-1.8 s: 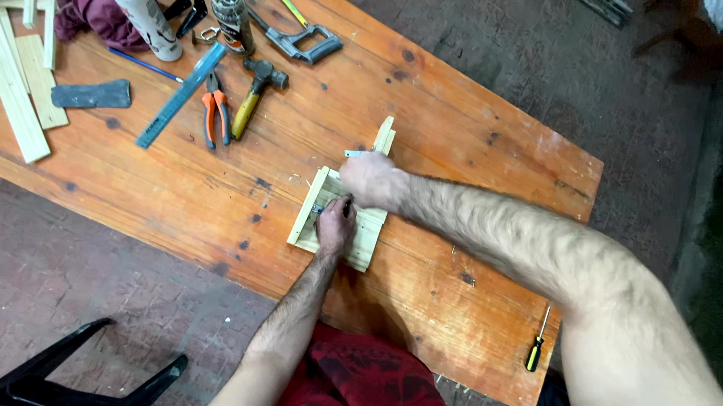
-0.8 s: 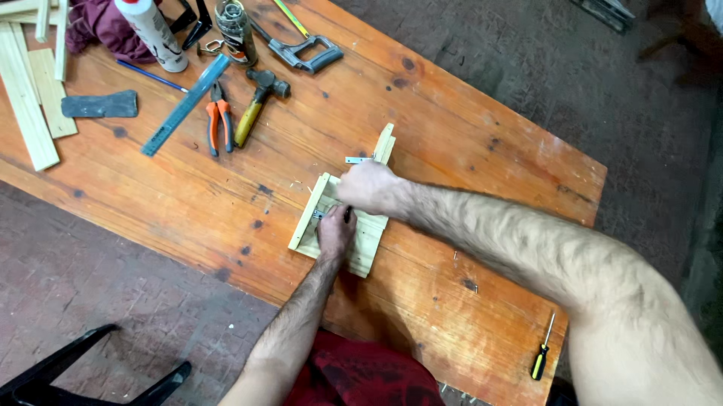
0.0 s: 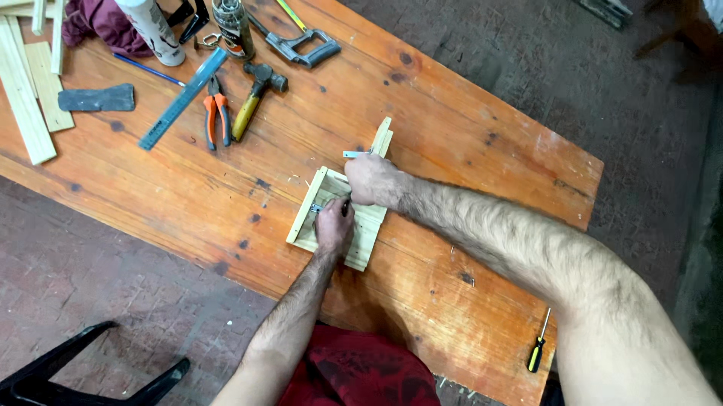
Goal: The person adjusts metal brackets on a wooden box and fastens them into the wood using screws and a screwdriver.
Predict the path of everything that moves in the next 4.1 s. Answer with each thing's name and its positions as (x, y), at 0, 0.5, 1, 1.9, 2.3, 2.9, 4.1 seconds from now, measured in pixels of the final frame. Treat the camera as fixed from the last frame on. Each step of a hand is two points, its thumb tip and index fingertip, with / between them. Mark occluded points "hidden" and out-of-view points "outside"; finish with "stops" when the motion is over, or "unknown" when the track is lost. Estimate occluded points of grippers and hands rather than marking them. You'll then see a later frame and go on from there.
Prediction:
right hand: (357, 190)/(361, 187) (356, 184)/(358, 180) (356, 195)/(361, 192) (351, 202)/(363, 189) (357, 199)/(365, 203) (364, 200)/(365, 200) (363, 191)/(366, 189)

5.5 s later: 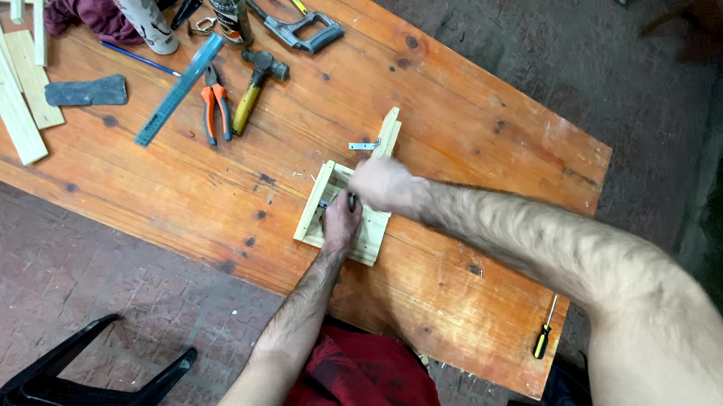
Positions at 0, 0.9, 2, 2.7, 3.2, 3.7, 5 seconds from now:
black-handled screwdriver: (354, 198) (353, 201) (356, 197) (353, 199) (364, 192) (359, 194) (653, 280)
left hand: (357, 201)/(350, 200) (357, 198)/(351, 196) (357, 198)/(353, 194) (357, 200)/(351, 193) (357, 200)/(353, 195) (358, 203)/(352, 196) (458, 250)/(458, 235)
right hand: (372, 191)/(369, 191) (364, 181)/(369, 189) (372, 181)/(377, 192) (375, 190)/(378, 196) (381, 188)/(385, 187) (374, 186)/(376, 193) (663, 291)/(657, 283)

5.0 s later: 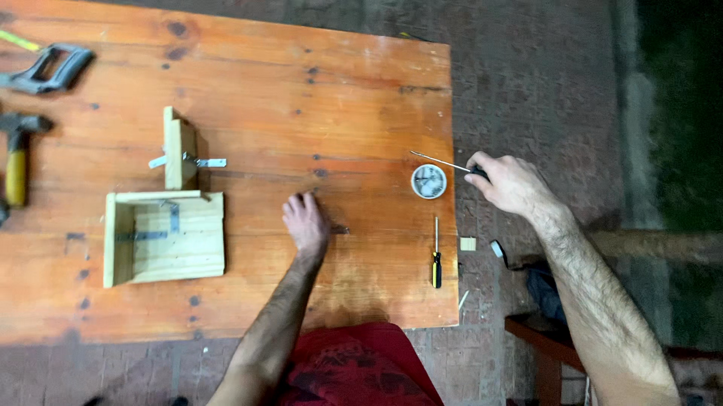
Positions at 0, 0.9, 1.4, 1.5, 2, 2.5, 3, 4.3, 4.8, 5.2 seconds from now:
black-handled screwdriver: (465, 169) (310, 196) (177, 215) (175, 213) (183, 210) (184, 211) (190, 212) (154, 229) (154, 227) (147, 226)
left hand: (319, 214)/(310, 200) (244, 234)/(247, 226) (169, 234)/(168, 227) (172, 233)/(172, 227) (171, 233)/(169, 227) (169, 233)/(169, 228) (174, 231)/(172, 228) (187, 228)/(185, 223) stops
right hand: (474, 177)/(473, 170) (317, 204)/(320, 196) (185, 221)/(193, 209) (184, 220)/(191, 209) (193, 215)/(198, 204) (196, 218)/(196, 205) (202, 218)/(204, 206) (175, 221)/(172, 227) (181, 228)/(173, 224) (157, 233)/(151, 212)

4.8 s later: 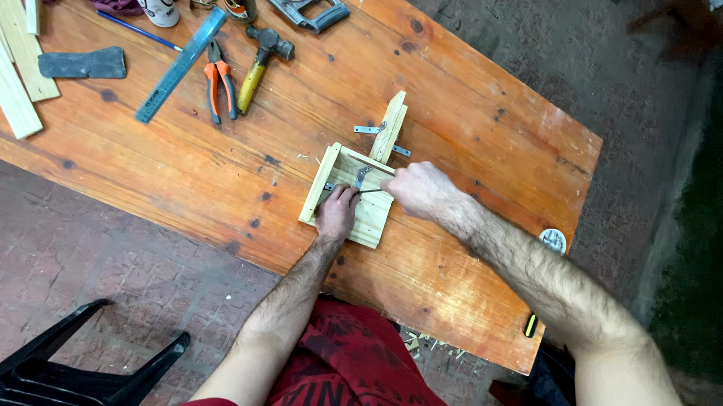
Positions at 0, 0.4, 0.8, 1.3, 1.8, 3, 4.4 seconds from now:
black-handled screwdriver: (380, 189) (376, 186) (371, 187) (360, 193) (363, 193) stops
right hand: (406, 202)/(398, 194) (386, 196)/(383, 176) (386, 190)/(386, 184) (373, 179)/(375, 187) (378, 179)/(381, 188) (374, 186)/(377, 182) (379, 179)/(380, 178)

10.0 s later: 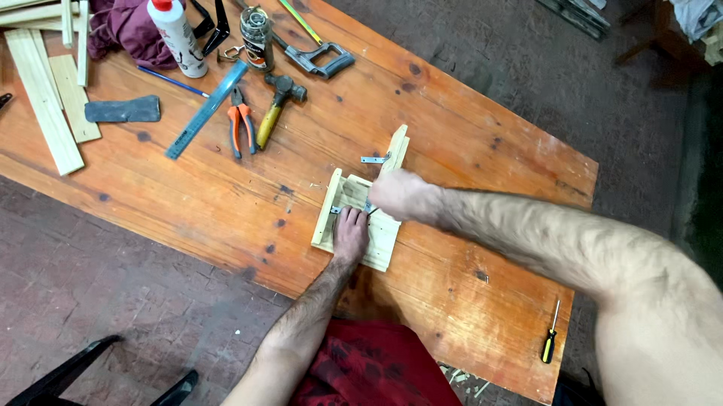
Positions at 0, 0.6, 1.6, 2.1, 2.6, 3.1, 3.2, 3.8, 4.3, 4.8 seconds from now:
right hand: (390, 204)/(391, 204) (374, 202)/(381, 198) (384, 207)/(388, 202) (382, 212)/(383, 216) (384, 200)/(390, 196) (374, 193)/(384, 199) (373, 192)/(373, 201) (383, 206)/(389, 212) (388, 202)/(391, 199) (391, 199)/(392, 200)

